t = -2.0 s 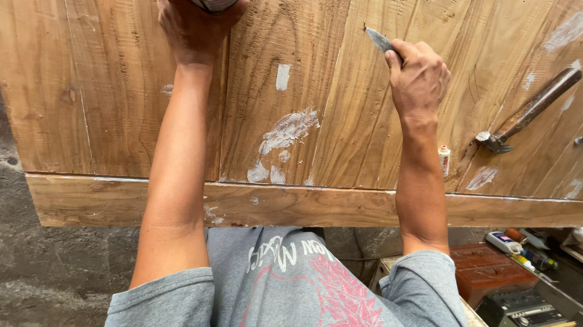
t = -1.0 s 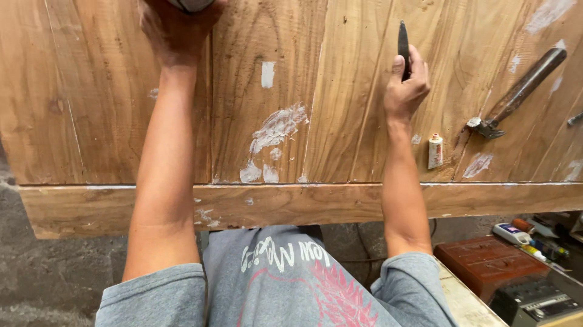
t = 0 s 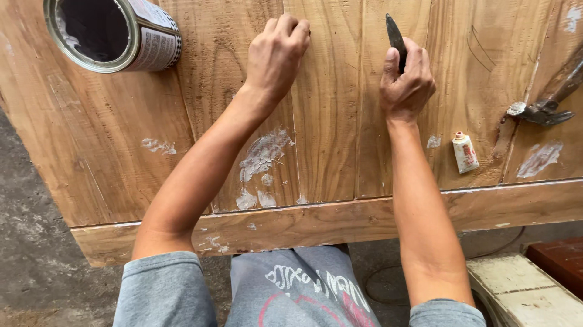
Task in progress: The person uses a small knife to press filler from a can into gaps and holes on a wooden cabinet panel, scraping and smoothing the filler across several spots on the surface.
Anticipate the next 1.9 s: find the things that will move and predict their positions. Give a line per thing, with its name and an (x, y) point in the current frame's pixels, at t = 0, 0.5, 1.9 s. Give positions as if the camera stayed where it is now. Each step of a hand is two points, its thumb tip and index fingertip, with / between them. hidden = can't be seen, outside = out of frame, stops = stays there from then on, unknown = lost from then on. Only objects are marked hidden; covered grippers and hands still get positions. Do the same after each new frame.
left hand: (301, 37)/(302, 22) (295, 30)/(298, 34) (299, 23)/(297, 9)

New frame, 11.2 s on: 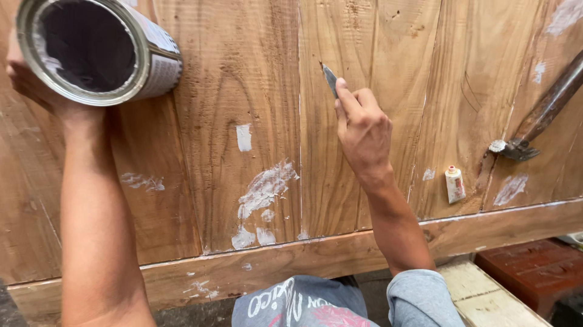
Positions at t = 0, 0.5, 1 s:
small knife with dark handle: (335, 87) (332, 130) (337, 120)
left hand: (52, 25)/(58, 39) (57, 23)/(62, 37) (78, 15)/(84, 31)
right hand: (337, 101)/(339, 79) (321, 131)/(338, 109) (330, 123)/(342, 105)

